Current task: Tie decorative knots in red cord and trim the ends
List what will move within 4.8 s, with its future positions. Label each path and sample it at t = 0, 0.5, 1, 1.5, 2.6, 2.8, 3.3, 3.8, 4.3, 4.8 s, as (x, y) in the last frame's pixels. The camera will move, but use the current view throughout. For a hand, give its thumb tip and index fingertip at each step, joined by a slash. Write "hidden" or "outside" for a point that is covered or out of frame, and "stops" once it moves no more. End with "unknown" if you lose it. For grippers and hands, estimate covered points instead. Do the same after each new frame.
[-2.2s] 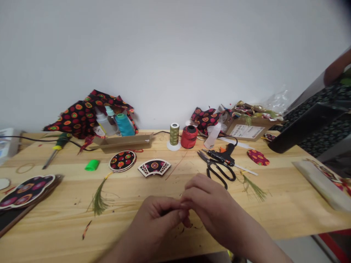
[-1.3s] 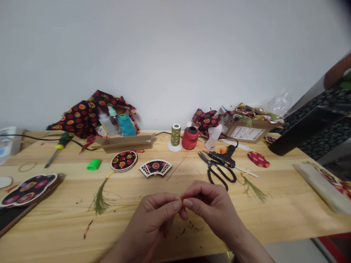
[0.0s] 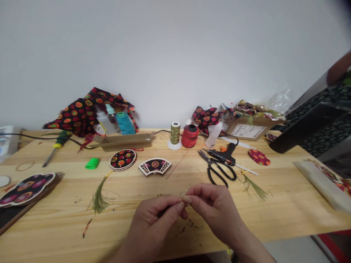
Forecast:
red cord with thin gold thread: (183, 201) (180, 196) (180, 197) (180, 195) (179, 195) (180, 195) (182, 198) (175, 191) stops
left hand: (183, 205)/(188, 213) (181, 199)/(184, 202) (179, 199)/(182, 197) (180, 195)/(182, 196) (179, 194)/(181, 197) (181, 194)/(182, 199) (183, 199)/(185, 204) (175, 192)/(176, 197) stops
right hand: (184, 198)/(185, 205) (182, 200)/(183, 198) (183, 208)/(178, 214) (183, 204)/(178, 208) (182, 214)/(174, 226) (198, 192)/(191, 187) (190, 183)/(183, 188) (179, 209)/(173, 214) (180, 213)/(172, 221) (184, 211)/(179, 201)

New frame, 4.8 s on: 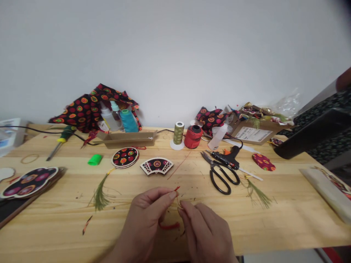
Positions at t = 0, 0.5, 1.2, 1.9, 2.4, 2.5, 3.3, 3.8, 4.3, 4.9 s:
red cord with thin gold thread: (177, 193) (177, 193) (182, 203) (184, 201) (171, 225) (171, 226) (187, 201) (187, 201) (188, 202) (187, 195)
left hand: (178, 192)/(179, 197) (179, 195)/(181, 190) (185, 207)/(193, 217) (182, 203)/(183, 212) (186, 200)/(186, 219) (186, 201)/(186, 221) (186, 200)/(190, 214) (187, 205)/(191, 212) (188, 200)/(191, 221) (184, 196)/(187, 210)
right hand: (186, 214)/(181, 203) (183, 212)/(185, 188) (189, 209)/(184, 211) (186, 206)/(182, 200) (184, 198)/(185, 206) (184, 197)/(186, 206) (190, 196)/(189, 206) (190, 196)/(190, 206) (192, 196)/(191, 207) (192, 203)/(184, 205)

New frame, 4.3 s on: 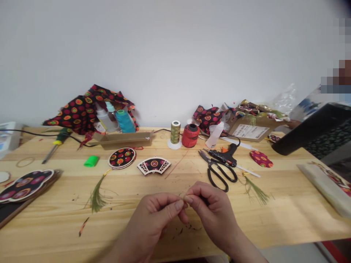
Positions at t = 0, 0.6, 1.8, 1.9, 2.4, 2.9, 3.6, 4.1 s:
red cord with thin gold thread: (184, 200) (182, 194) (179, 194) (179, 195) (180, 194) (179, 194) (182, 212) (184, 201)
left hand: (184, 199)/(188, 220) (180, 195)/(183, 209) (177, 195)/(180, 201) (178, 196)/(180, 201) (178, 195)/(181, 201) (178, 195)/(181, 201) (189, 213)/(195, 228) (180, 201)/(184, 208)
right hand: (188, 194)/(187, 205) (188, 202)/(179, 204) (186, 211)/(181, 215) (186, 211)/(181, 218) (186, 214)/(180, 221) (186, 215)/(179, 222) (192, 205)/(186, 219) (190, 203)/(184, 208)

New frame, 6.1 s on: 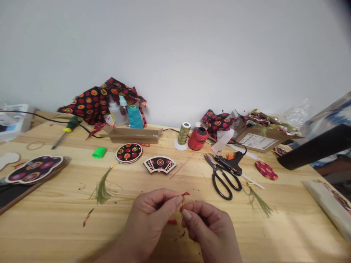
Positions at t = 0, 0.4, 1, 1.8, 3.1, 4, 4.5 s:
red cord with thin gold thread: (184, 197) (185, 197) (186, 198) (184, 191) (188, 204) (190, 207) (191, 202)
left hand: (181, 199)/(184, 207) (182, 199)/(184, 206) (183, 201)/(185, 206) (182, 191)/(184, 202) (187, 204)/(187, 222) (189, 208)/(193, 214) (188, 204)/(192, 212)
right hand: (182, 210)/(179, 215) (181, 213)/(180, 223) (183, 217)/(180, 228) (187, 222)/(178, 225) (191, 207)/(191, 207) (193, 203)/(194, 208) (194, 201)/(195, 204)

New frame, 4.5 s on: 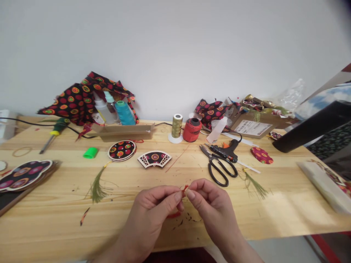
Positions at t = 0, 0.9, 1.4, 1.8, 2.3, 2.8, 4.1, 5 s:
red cord with thin gold thread: (184, 192) (179, 186) (179, 188) (175, 181) (182, 196) (181, 192) (179, 187) (175, 181)
left hand: (181, 195)/(185, 202) (176, 190)/(178, 198) (175, 190)/(177, 198) (173, 181)/(176, 191) (186, 200)/(187, 211) (180, 192)/(178, 207) (178, 188)/(178, 201) (174, 183)/(177, 191)
right hand: (186, 191)/(188, 194) (182, 206)/(183, 219) (180, 212)/(182, 228) (181, 212)/(173, 217) (189, 194)/(185, 202) (187, 197)/(184, 204) (181, 216)/(178, 225) (176, 215)/(171, 224)

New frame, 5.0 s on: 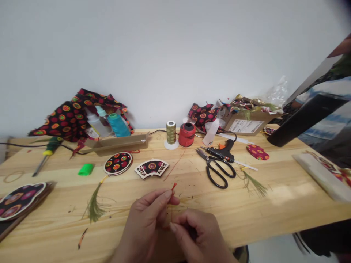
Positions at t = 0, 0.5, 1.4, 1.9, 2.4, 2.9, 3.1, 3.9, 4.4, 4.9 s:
red cord with thin gold thread: (173, 190) (175, 191) (174, 191) (174, 194) (178, 199) stops
left hand: (172, 192)/(175, 200) (175, 193)/(175, 200) (175, 193)/(175, 202) (173, 194)/(173, 205) (179, 199)/(178, 213) (176, 196)/(172, 216) (177, 198)/(173, 215) (177, 199)/(176, 210) (177, 200)/(178, 205) (179, 201)/(180, 205)
right hand: (175, 225)/(172, 236) (187, 217)/(183, 224) (183, 209)/(180, 215) (198, 193)/(185, 190) (187, 208)/(180, 215) (182, 212)/(181, 214) (182, 214)/(181, 216) (182, 214)/(181, 214) (185, 219)/(180, 220) (187, 216)/(183, 219)

